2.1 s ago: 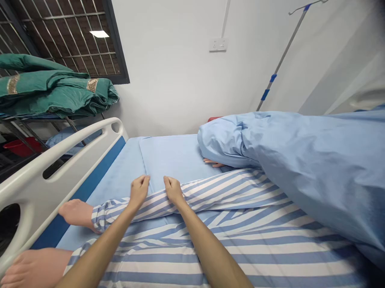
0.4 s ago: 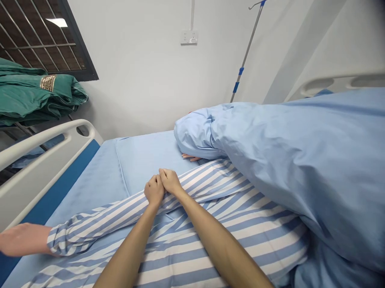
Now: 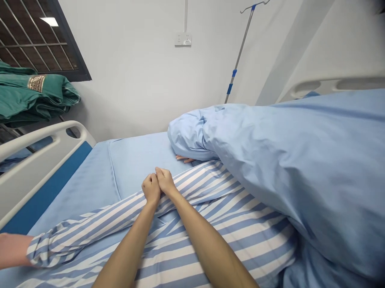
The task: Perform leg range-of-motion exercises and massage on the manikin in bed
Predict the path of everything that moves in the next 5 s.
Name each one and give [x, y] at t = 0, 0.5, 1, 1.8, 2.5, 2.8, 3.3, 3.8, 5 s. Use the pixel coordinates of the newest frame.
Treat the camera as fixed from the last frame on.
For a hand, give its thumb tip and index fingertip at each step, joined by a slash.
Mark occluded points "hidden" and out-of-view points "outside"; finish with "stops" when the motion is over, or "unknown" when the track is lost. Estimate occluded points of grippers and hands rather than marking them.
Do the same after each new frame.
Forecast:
left hand: [153, 172]/[157, 180] [155, 173]/[158, 182] [166, 164]/[168, 171] [174, 159]/[178, 166] [181, 160]/[186, 169] [185, 152]/[189, 160] [192, 157]/[195, 166] [200, 154]/[203, 161] [78, 211]/[80, 220]
right hand: [157, 166]/[158, 177] [157, 169]/[157, 178] [171, 161]/[171, 170] [180, 158]/[179, 168] [186, 156]/[183, 164] [191, 153]/[185, 160] [196, 152]/[192, 160] [207, 148]/[204, 156] unknown

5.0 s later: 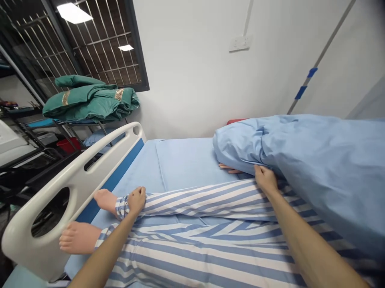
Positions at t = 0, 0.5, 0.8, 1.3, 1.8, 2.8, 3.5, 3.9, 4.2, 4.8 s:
left hand: [142, 189]/[143, 197] [141, 189]/[144, 193] [139, 189]/[142, 192] [136, 187]/[141, 193] [133, 186]/[133, 194] [142, 187]/[146, 192] [148, 180]/[149, 188] [151, 184]/[155, 190] [154, 185]/[158, 191] [160, 181]/[163, 190]

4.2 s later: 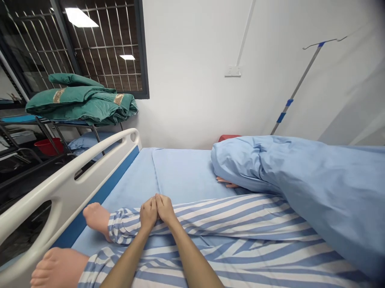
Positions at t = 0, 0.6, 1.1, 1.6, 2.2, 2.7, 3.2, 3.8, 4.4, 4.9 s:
left hand: [156, 198]/[159, 205] [162, 194]/[164, 205] [168, 194]/[172, 203] [175, 192]/[178, 203] [185, 189]/[188, 199] [190, 192]/[193, 202] [197, 189]/[200, 200] [203, 191]/[206, 201] [226, 179]/[225, 188] [220, 180]/[220, 190]
right hand: [157, 195]/[155, 206] [167, 189]/[165, 200] [171, 193]/[166, 202] [181, 188]/[180, 198] [189, 189]/[186, 199] [192, 188]/[190, 197] [203, 187]/[202, 197] [206, 188]/[203, 196] [226, 184]/[220, 191] [224, 184]/[221, 192]

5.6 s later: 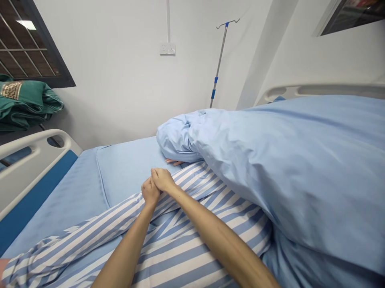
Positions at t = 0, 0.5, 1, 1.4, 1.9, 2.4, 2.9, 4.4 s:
left hand: [153, 177]/[156, 186] [161, 164]/[164, 173] [166, 168]/[169, 174] [172, 162]/[177, 171] [180, 163]/[185, 171] [183, 156]/[188, 162] [185, 161]/[188, 169] [48, 237]/[56, 236]
right hand: [153, 170]/[153, 179] [166, 163]/[166, 172] [164, 165]/[163, 172] [175, 160]/[174, 170] [181, 157]/[176, 161] [189, 154]/[185, 163] [196, 153]/[191, 154] [38, 228]/[45, 241]

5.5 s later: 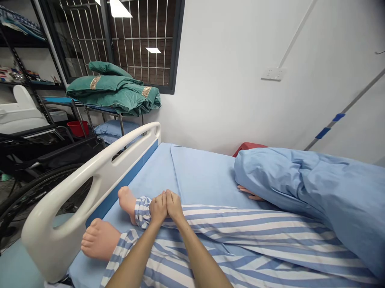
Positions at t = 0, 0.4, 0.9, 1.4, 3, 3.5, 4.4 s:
left hand: [164, 195]/[165, 197] [169, 186]/[171, 197] [173, 196]/[175, 197] [181, 187]/[181, 197] [197, 192]/[200, 203] [205, 189]/[207, 201] [216, 188]/[218, 199]
right hand: [167, 190]/[165, 200] [176, 187]/[173, 198] [175, 189]/[173, 199] [188, 188]/[186, 198] [200, 190]/[198, 200] [212, 190]/[210, 200] [223, 190]/[220, 200]

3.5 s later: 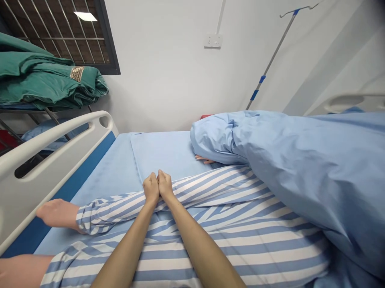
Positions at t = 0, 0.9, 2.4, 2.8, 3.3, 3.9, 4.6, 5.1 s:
left hand: [153, 172]/[157, 182] [164, 168]/[167, 177] [184, 166]/[187, 175] [192, 161]/[194, 170] [195, 163]/[198, 172] [207, 157]/[208, 165] [210, 160]/[213, 170] [218, 157]/[220, 166]
right hand: [160, 170]/[160, 180] [170, 167]/[169, 176] [186, 164]/[183, 171] [197, 160]/[196, 169] [199, 159]/[197, 168] [211, 157]/[208, 166] [213, 156]/[211, 165] [222, 154]/[216, 161]

